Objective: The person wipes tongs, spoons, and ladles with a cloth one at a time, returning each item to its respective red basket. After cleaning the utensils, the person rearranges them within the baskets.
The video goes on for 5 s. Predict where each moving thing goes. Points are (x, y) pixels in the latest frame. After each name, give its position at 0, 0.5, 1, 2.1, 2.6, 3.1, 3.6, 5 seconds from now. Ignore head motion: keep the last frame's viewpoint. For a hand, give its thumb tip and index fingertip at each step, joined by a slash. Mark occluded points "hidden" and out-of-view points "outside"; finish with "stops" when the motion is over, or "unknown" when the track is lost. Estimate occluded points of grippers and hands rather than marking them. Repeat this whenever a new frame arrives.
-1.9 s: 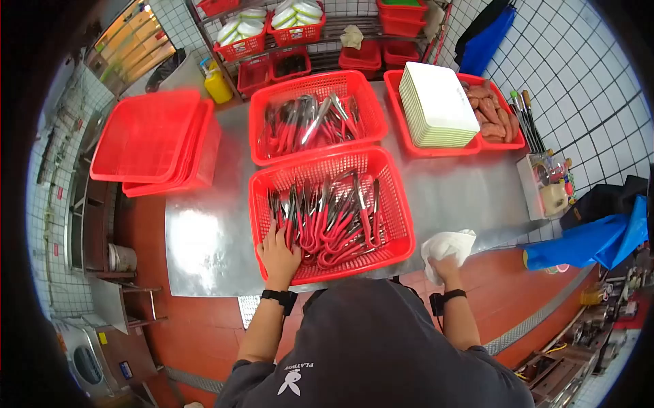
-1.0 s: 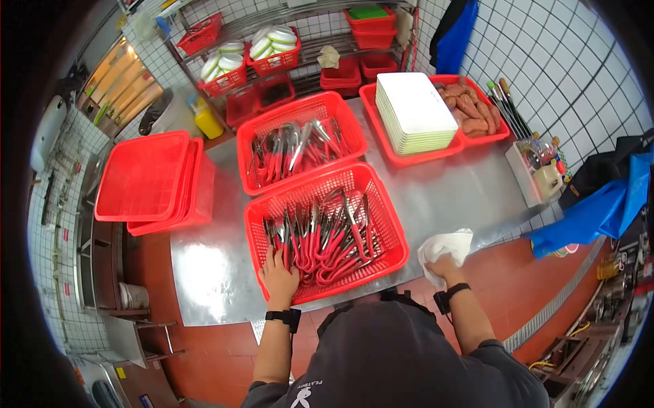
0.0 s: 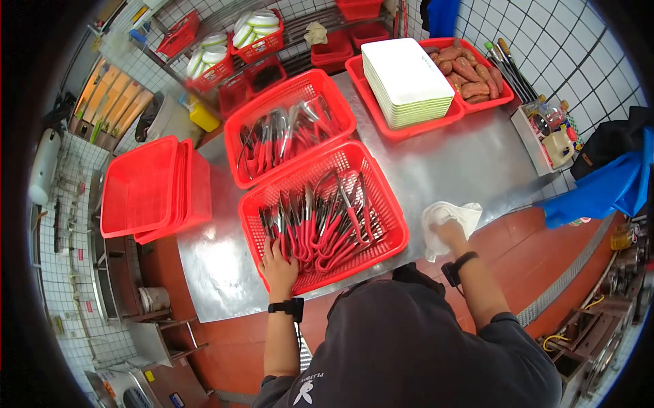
white cloth: (450, 223) (449, 224) (452, 216) (448, 195) (445, 202) (399, 203) (389, 230) (424, 212)
red-handled steel tongs: (317, 120) (317, 120) (317, 120) (293, 114) (307, 220) (323, 218) (378, 229) (418, 239)
left hand: (290, 259)/(277, 240) (290, 258)/(276, 240) (276, 243)/(268, 237) (312, 110)/(301, 117) (334, 245)/(318, 227) (340, 269)/(335, 255) (372, 281)/(372, 252) (373, 289)/(379, 259)
right hand: (431, 227)/(442, 229) (430, 229)/(445, 230) (440, 215)/(446, 216) (438, 195)/(443, 196) (422, 219)/(434, 203) (412, 223)/(407, 197) (386, 245)/(385, 220) (422, 218)/(427, 189)

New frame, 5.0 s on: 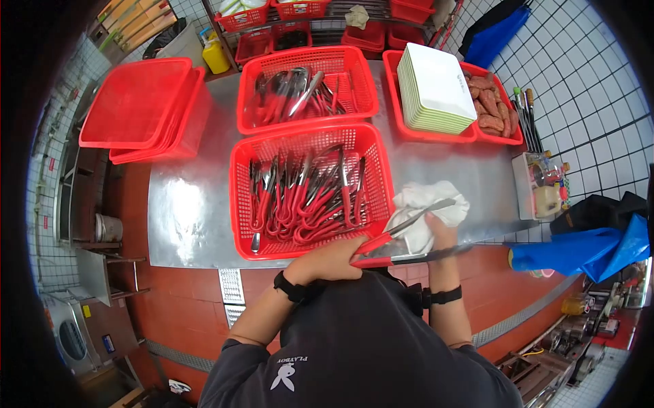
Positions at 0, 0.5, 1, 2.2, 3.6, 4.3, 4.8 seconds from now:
white cloth: (426, 211) (458, 228) (411, 233) (433, 228) (437, 207) (436, 208) (426, 202)
red-handled steel tongs: (407, 237) (377, 222) (395, 229) (344, 186) stops
long red-handled steel tongs: (305, 97) (305, 97) (305, 97) (305, 97) (306, 95) (259, 71) (301, 162)
left hand: (358, 272)/(368, 244) (342, 269)/(348, 242) (356, 272)/(353, 251) (339, 224)/(324, 206) (300, 114)/(290, 100) (263, 86)/(254, 88) (306, 186)/(300, 173)
right hand: (425, 216)/(433, 192) (471, 244)/(463, 210) (416, 228)/(413, 207) (415, 235)/(424, 221) (431, 206)/(433, 199) (431, 204)/(434, 195) (443, 194)/(430, 183)

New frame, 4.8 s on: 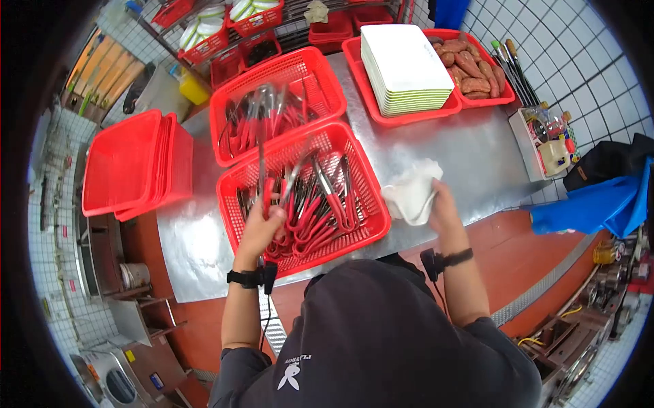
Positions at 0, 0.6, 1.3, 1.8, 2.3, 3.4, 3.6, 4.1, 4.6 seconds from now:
white cloth: (413, 193) (384, 225) (396, 220) (412, 205) (438, 212) (426, 216) stops
long red-handled steel tongs: (274, 186) (347, 213) (390, 257) (382, 253) (293, 221) (285, 203) (285, 203) hidden hidden
left hand: (283, 209)/(276, 196) (343, 276)/(342, 229) (352, 295)/(365, 261) (346, 288)/(360, 258) (299, 252)/(290, 241) (275, 232)/(276, 225) (273, 222)/(274, 217) (265, 139)/(265, 136) (281, 135)/(272, 130)
right hand: (429, 181)/(415, 171) (390, 245)/(384, 198) (418, 215)/(398, 194) (414, 200)/(417, 176) (435, 209)/(438, 199) (412, 224)/(424, 206) stops

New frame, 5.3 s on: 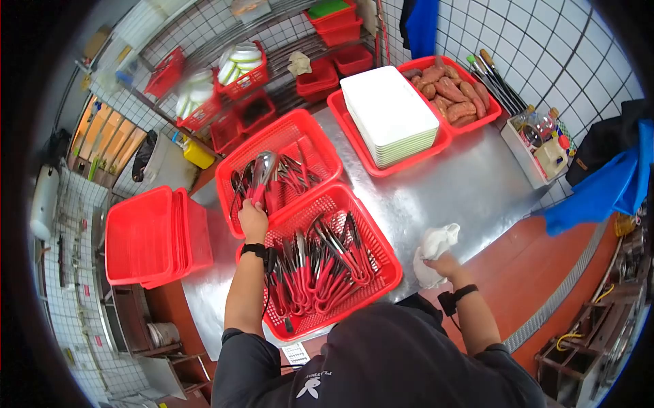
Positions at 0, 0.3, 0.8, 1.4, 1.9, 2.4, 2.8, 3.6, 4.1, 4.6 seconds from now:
white cloth: (434, 252) (434, 253) (429, 248) (371, 298) (359, 313) (376, 297) (379, 296) (385, 287) (367, 301) (397, 264)
short red-handled steel tongs: (261, 181) (229, 200) (288, 274) (369, 318) (368, 316) (377, 325) (371, 327) (364, 313) (377, 313) (376, 318)
left hand: (258, 202)/(251, 200) (238, 232)/(235, 230) (296, 301)/(294, 299) (360, 340)/(357, 330) (356, 348)/(352, 341) (358, 350)/(356, 336) (359, 353)/(356, 344) (363, 347)/(357, 335) (368, 346)/(365, 334) (360, 346)/(358, 334)
right hand: (423, 263)/(435, 241) (423, 263)/(434, 242) (427, 251)/(423, 236) (365, 296)/(360, 276) (352, 324)/(345, 302) (370, 307)/(367, 279) (372, 307)/(368, 285) (380, 297)/(374, 275) (366, 312)/(353, 291) (389, 275)/(387, 246)

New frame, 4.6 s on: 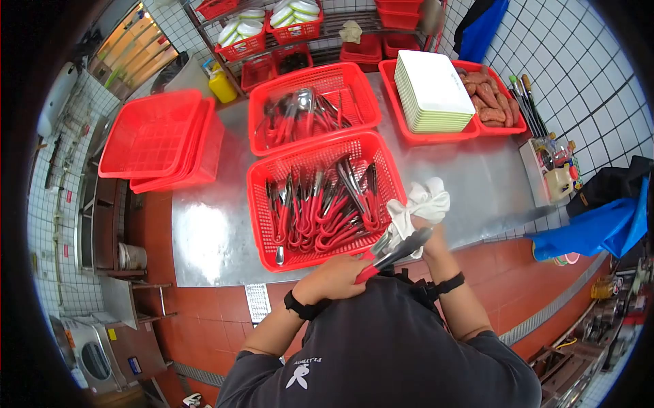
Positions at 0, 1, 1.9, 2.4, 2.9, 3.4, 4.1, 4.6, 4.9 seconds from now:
white cloth: (417, 212) (421, 219) (424, 219) (443, 233) stops
short red-handled steel tongs: (390, 253) (379, 234) (376, 241) (345, 223) (295, 196) (288, 204) (290, 198) (292, 195) (294, 188)
left hand: (361, 285)/(362, 272) (363, 273)/(362, 260) (360, 280)/(360, 267) (352, 265)/(345, 253) (304, 228)/(294, 216) (286, 231)/(278, 211) (293, 222)/(288, 206) (297, 218)/(292, 205) (298, 200)/(295, 190)
right hand: (408, 219)/(411, 194) (421, 212)/(424, 194) (422, 215)/(424, 196) (433, 230)/(439, 219) (430, 238)/(440, 224) stops

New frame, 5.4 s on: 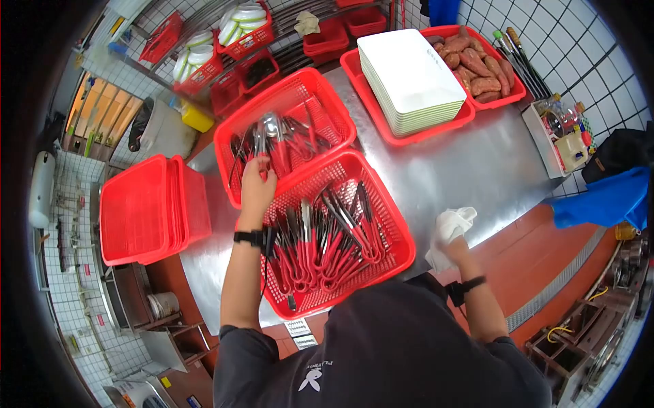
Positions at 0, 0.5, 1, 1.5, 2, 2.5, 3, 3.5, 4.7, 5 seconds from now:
white cloth: (450, 234) (450, 233) (449, 233) (425, 244) (368, 283) (456, 235) (408, 268) (471, 214) (447, 219) (447, 218)
red-handled slotted steel tongs: (281, 150) (282, 144) (267, 165) (289, 258) (386, 269) (346, 275) (375, 271) (333, 265) (308, 240) (308, 240)
left hand: (270, 170)/(266, 161) (293, 166)/(291, 167) (243, 185)/(241, 180) (301, 299)/(294, 275) (359, 320)/(368, 305) (335, 328)/(339, 315) (359, 317)/(364, 299) (333, 315)/(329, 306) (332, 292)/(330, 281) (313, 271)/(312, 262)
right hand: (436, 243)/(448, 225) (436, 244)/(451, 229) (435, 242)/(449, 225) (432, 258)/(424, 232) (359, 284)/(363, 252) (451, 238)/(455, 208) (403, 261)/(399, 236) (454, 227)/(459, 215) (434, 236)/(442, 218) (434, 234)/(444, 216)

